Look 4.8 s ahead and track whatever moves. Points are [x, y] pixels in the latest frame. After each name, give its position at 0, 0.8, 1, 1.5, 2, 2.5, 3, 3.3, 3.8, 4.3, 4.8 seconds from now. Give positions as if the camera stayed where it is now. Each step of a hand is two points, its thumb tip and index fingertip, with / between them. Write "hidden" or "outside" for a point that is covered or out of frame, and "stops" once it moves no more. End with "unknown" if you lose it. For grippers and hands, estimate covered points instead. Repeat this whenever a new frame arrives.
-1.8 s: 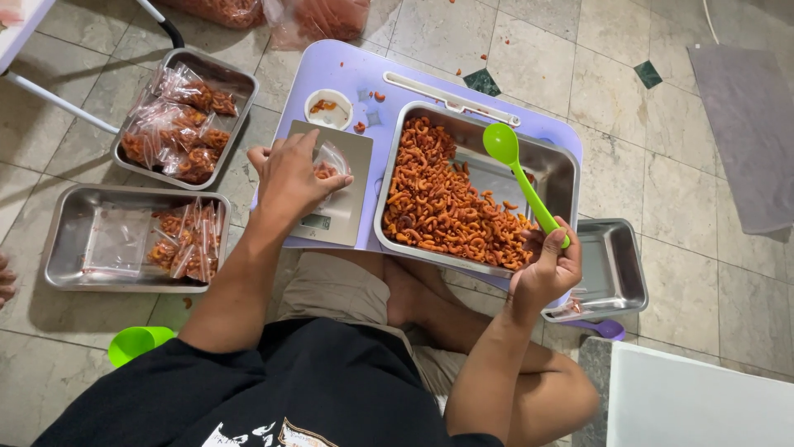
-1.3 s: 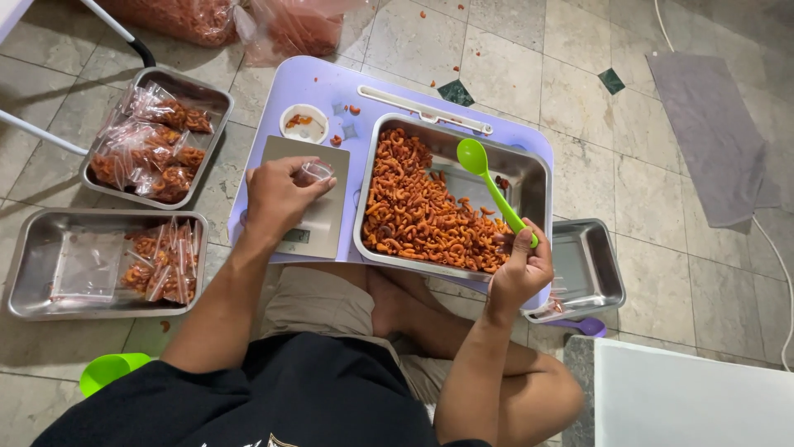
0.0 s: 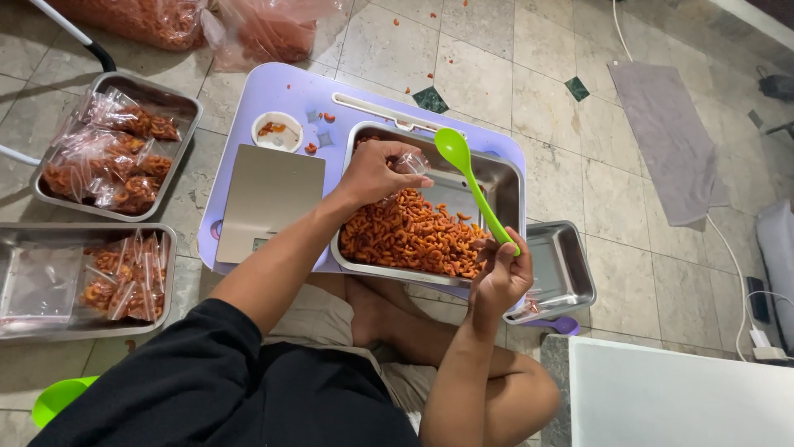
green plastic spoon: [474, 185] [461, 201] [472, 190] [470, 190] [473, 193] [472, 196] [472, 196] [471, 197] [467, 201] [455, 202] [458, 202]
small clear zip bag of orange snacks: [408, 164] [404, 162] [406, 164] [400, 159] [292, 194] [284, 199] [284, 199] [286, 199] [294, 188] [373, 190] [378, 214]
left hand: [430, 184]/[420, 155] [426, 179]/[417, 150] [425, 181]/[416, 154] [424, 172]/[416, 142] [306, 208]/[295, 177] [308, 220]/[275, 159] [304, 219]/[270, 162] [310, 222]/[283, 173] [316, 182]/[309, 173] [389, 194]/[391, 180] [373, 227]/[379, 205]
right hand: [514, 243]/[511, 229] [510, 236]/[501, 230] [520, 243]/[512, 230] [510, 242]/[507, 228] [514, 241]/[511, 229] [513, 242]/[510, 230] [513, 244]/[510, 232] [511, 243]/[509, 232] [497, 237]/[496, 228] stops

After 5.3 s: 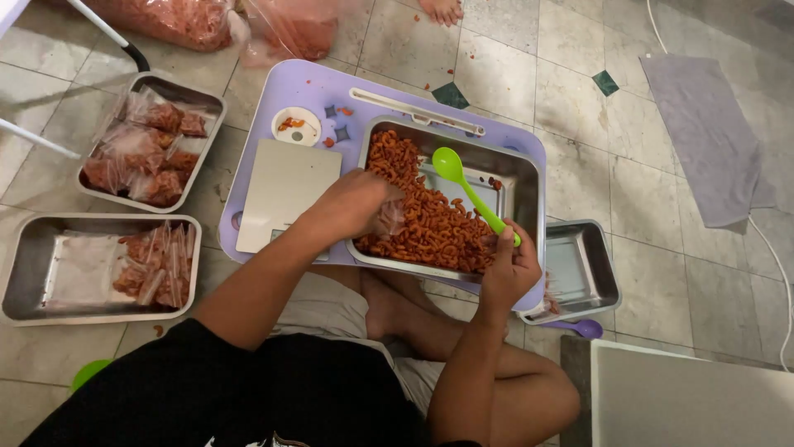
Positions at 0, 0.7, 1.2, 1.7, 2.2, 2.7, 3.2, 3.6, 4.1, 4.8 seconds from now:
small clear zip bag of orange snacks: [388, 216] [387, 210] [384, 215] [383, 216] [382, 219] [373, 207] [366, 192] [316, 178] [284, 183] [293, 191]
left hand: [385, 234]/[387, 212] [386, 216]/[397, 207] [381, 228]/[393, 201] [383, 228]/[389, 202] [382, 230]/[389, 210] [373, 215]/[384, 195] [368, 203]/[378, 177] [334, 201]/[322, 160] [304, 199]/[271, 143] [309, 201]/[293, 159]

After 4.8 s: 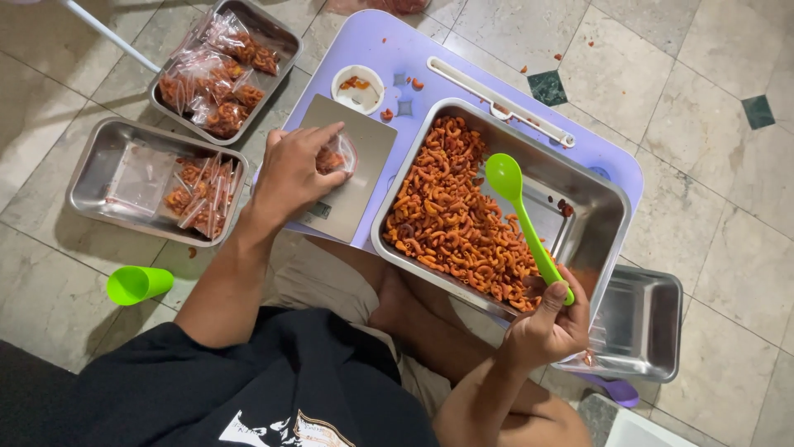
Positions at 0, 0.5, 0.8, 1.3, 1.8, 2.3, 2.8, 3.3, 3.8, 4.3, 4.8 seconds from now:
green plastic spoon: [526, 225] [526, 219] [513, 217] [517, 215] [548, 216] [550, 221] [580, 243] [562, 244] stops
small clear zip bag of orange snacks: [333, 158] [330, 184] [316, 197] [343, 199] [435, 173] [488, 172] [513, 168] [569, 184] [582, 180] [570, 184] [580, 182]
left hand: [346, 173]/[342, 123] [352, 190]/[348, 155] [342, 217]/[341, 173] [361, 211]/[364, 163] [445, 192]/[455, 144] [497, 201]/[507, 155] [521, 197]/[539, 162] [565, 223]/[589, 182] [553, 218]/[592, 141] [575, 217]/[585, 193] [583, 206]/[580, 191]
right hand: [563, 281]/[562, 269] [543, 269]/[552, 259] [549, 266]/[550, 255] [560, 264]/[555, 254] [585, 288]/[581, 271] [584, 303]/[586, 285] [630, 289]/[630, 286] [617, 249]/[645, 237] [589, 195]/[587, 192] [588, 197]/[583, 197] [605, 190]/[593, 192]

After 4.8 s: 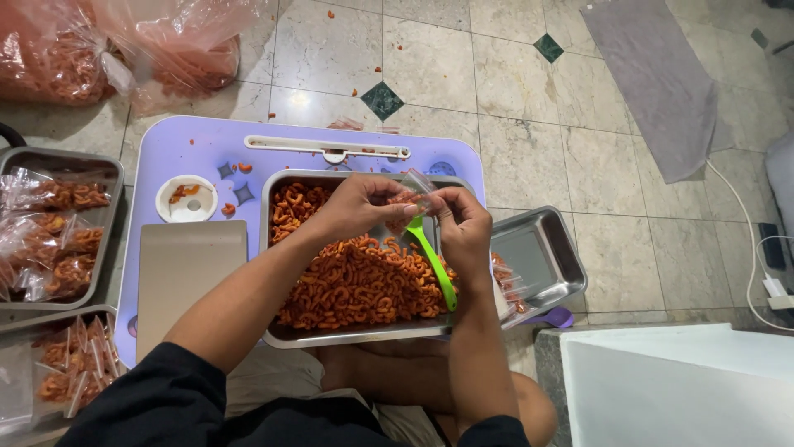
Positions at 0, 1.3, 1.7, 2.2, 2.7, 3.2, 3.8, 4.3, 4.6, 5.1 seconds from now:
small clear zip bag of orange snacks: [411, 197] [411, 265] [411, 286] [406, 299] [428, 343] [521, 276] [496, 255] [502, 267] stops
left hand: [420, 218]/[417, 202] [425, 241]/[424, 240] [424, 263]/[425, 263] [410, 281]/[414, 283] [425, 317]/[424, 323] [240, 276]/[242, 269] [194, 287]/[185, 287] [243, 275]/[233, 269] [244, 284]/[232, 277] [235, 281]/[223, 275]
right hand: [433, 194]/[427, 198] [437, 257]/[442, 260] [430, 269]/[430, 270] [416, 289]/[418, 288] [459, 339]/[448, 339] [549, 288]/[544, 281] [497, 266]/[497, 257] [515, 303]/[517, 305] [489, 286]/[496, 290] [495, 294]/[498, 293]

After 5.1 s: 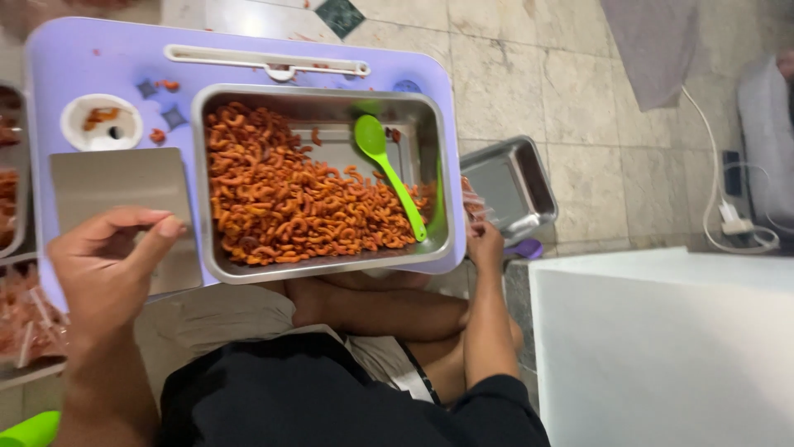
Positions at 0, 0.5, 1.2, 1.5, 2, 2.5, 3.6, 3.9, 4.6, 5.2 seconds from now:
small empty clear zip bag: hidden [481, 229] [491, 229] [529, 215] [376, 148] [350, 108] [359, 126] [358, 128] [367, 117] [372, 118]
left hand: [178, 220]/[162, 214] [183, 219]/[168, 211] [171, 213]/[159, 205] [228, 206]/[213, 191] [375, 134]/[375, 128] [358, 86]/[360, 88] [358, 108]/[363, 115] [358, 106]/[362, 115] [368, 111]/[370, 109] [369, 118]/[374, 114]
right hand: [467, 231]/[470, 229] [470, 234]/[472, 234] [498, 227]/[497, 223] [536, 217]/[542, 219] [392, 156]/[391, 158] [367, 107]/[368, 109] [369, 129]/[366, 126] [367, 131]/[364, 127] [369, 115]/[365, 112] [373, 119]/[370, 119]

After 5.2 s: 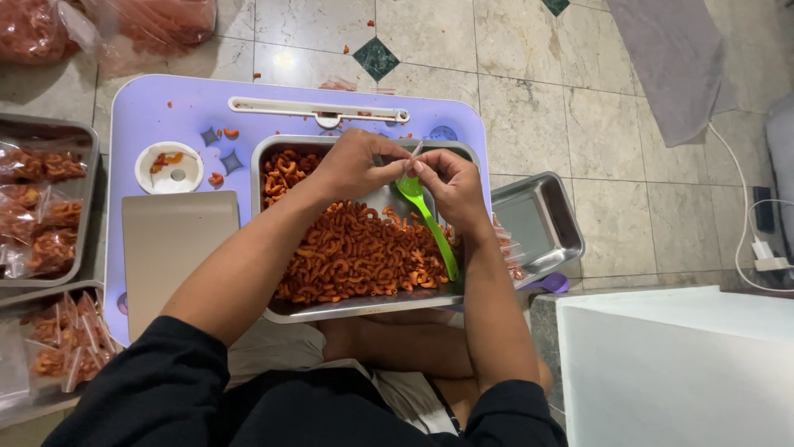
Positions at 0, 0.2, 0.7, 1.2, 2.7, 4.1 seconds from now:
left hand: [410, 163]/[414, 158] [401, 158]/[409, 154] [407, 157]/[408, 156] [405, 157]/[398, 159] [401, 188]/[420, 138] [407, 158]/[405, 153]
right hand: [413, 162]/[409, 162] [410, 162]/[406, 163] [418, 163]/[415, 164] [423, 161]/[421, 163] [417, 168]/[407, 171] [434, 161]/[439, 145]

